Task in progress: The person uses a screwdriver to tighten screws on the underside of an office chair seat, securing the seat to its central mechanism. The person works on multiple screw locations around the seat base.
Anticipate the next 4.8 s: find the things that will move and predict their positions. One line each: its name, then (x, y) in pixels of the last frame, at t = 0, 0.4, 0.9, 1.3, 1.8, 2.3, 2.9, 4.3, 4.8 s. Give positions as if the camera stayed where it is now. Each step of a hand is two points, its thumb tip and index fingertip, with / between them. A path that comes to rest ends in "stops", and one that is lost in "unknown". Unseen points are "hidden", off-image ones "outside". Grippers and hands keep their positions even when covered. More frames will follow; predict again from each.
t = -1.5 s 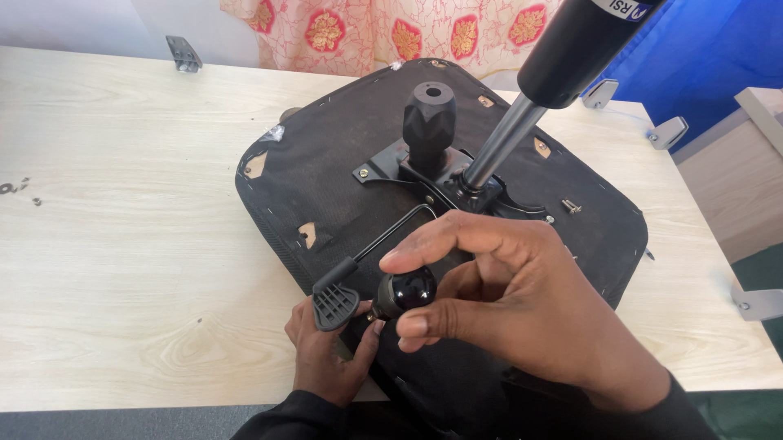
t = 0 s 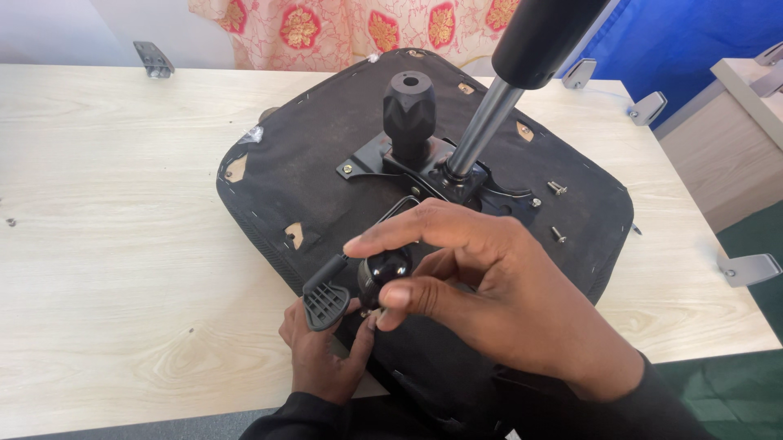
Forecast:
black-handled screwdriver: (383, 274) (388, 272) (388, 278) (395, 275) (397, 264) (397, 266) (399, 259) (415, 264) (409, 267)
right hand: (385, 294)/(355, 248) (401, 291)/(358, 252) (396, 278)/(372, 258) (382, 292)/(381, 264) (394, 286)/(380, 248) (382, 300)/(379, 258) (394, 255)/(381, 238) (404, 276)/(394, 238) (401, 287)/(384, 245)

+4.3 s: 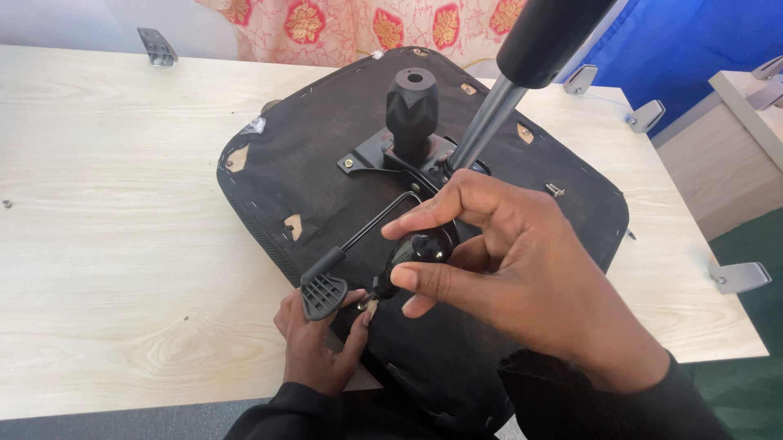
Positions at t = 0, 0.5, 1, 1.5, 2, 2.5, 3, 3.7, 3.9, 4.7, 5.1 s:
black-handled screwdriver: (412, 257) (407, 259) (404, 249) (399, 260) (398, 269) (402, 260) (399, 260) (404, 251) (404, 252) (407, 241) (398, 266)
right hand: (401, 268)/(392, 230) (397, 279)/(382, 236) (409, 275)/(381, 218) (414, 277)/(386, 234) (392, 299)/(369, 241) (392, 282)/(374, 223) (383, 281)/(373, 228) (424, 274)/(389, 225) (411, 265)/(382, 220) (396, 259)/(388, 210) (406, 279)/(363, 250)

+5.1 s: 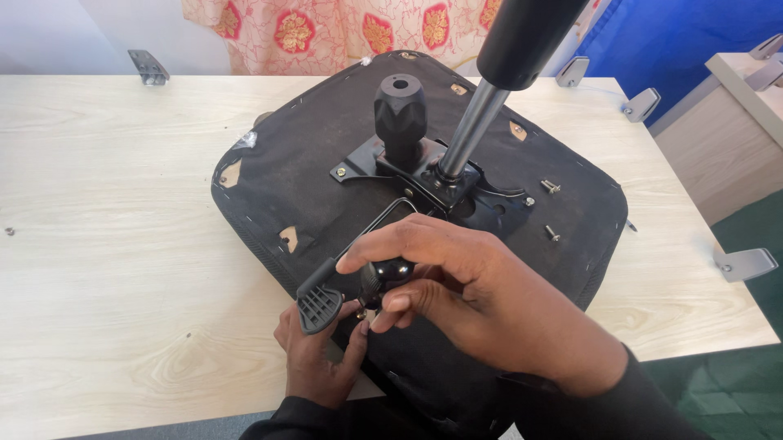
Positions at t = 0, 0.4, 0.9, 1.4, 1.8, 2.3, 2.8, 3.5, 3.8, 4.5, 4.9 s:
black-handled screwdriver: (383, 279) (392, 256) (384, 264) (355, 274) (379, 263) (385, 261) (373, 264) (362, 269) (371, 264) (365, 269) (351, 286)
right hand: (392, 291)/(348, 265) (381, 269)/(366, 214) (382, 266)/(360, 227) (365, 291)/(329, 240) (371, 275)/(362, 228) (375, 272)/(365, 230) (379, 280)/(340, 232) (390, 301)/(330, 235) (386, 280)/(348, 223) (384, 280)/(333, 231) (347, 299)/(330, 245)

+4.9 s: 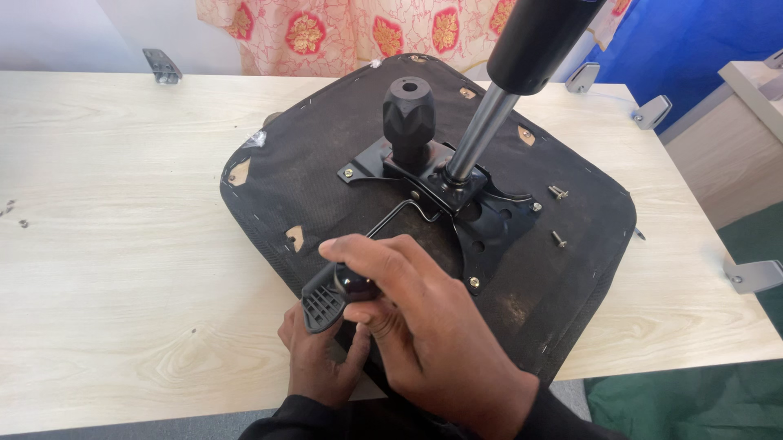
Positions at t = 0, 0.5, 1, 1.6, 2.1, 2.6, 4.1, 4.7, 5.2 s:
black-handled screwdriver: (356, 284) (384, 268) (396, 253) (389, 281) (393, 272) (375, 283) (389, 250) (398, 255) (392, 270)
right hand: (352, 297)/(336, 243) (380, 283)/(368, 230) (390, 274)/(387, 222) (366, 304)/(393, 248) (403, 297)/(365, 260) (395, 306)/(359, 254) (389, 265)/(367, 191) (405, 254)/(388, 217) (372, 284)/(373, 234)

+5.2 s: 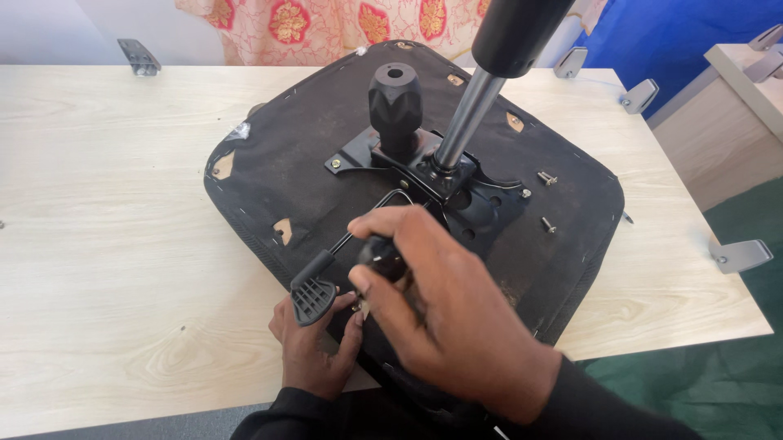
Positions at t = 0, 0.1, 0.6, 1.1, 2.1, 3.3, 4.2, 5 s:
black-handled screwdriver: (379, 260) (387, 248) (378, 248) (398, 249) (383, 275) hidden hidden hidden
right hand: (359, 275)/(359, 225) (374, 264)/(370, 234) (382, 274)/(357, 236) (395, 285)/(371, 224) (373, 308)/(393, 277) (373, 311)/(363, 278) (363, 298)/(369, 276) (393, 314)/(394, 307)

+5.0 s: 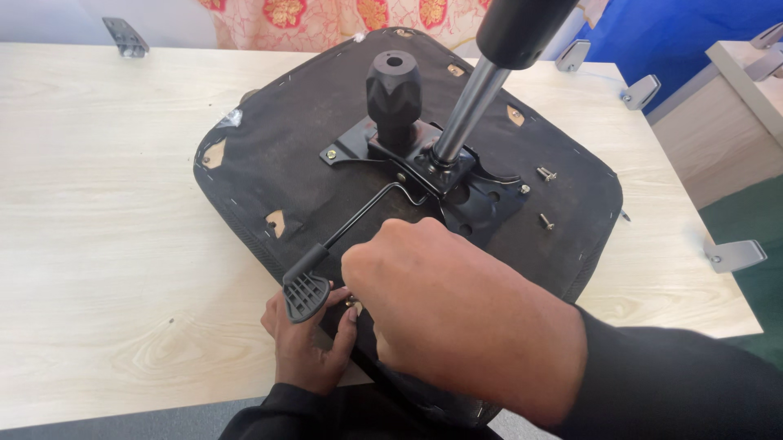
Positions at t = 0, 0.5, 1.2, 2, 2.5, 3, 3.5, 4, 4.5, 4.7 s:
black-handled screwdriver: hidden (402, 274) (400, 271) (395, 282) (391, 287) (375, 283) (384, 254) (389, 255) (391, 273) (393, 268)
right hand: (391, 311)/(392, 305) (412, 314)/(389, 264) (392, 289)/(425, 284) (404, 302)/(392, 269) (440, 299)/(394, 271) (400, 293)/(410, 269) (409, 279)/(394, 255) (380, 285)/(400, 249) (418, 304)/(398, 264) (405, 290)/(410, 262)

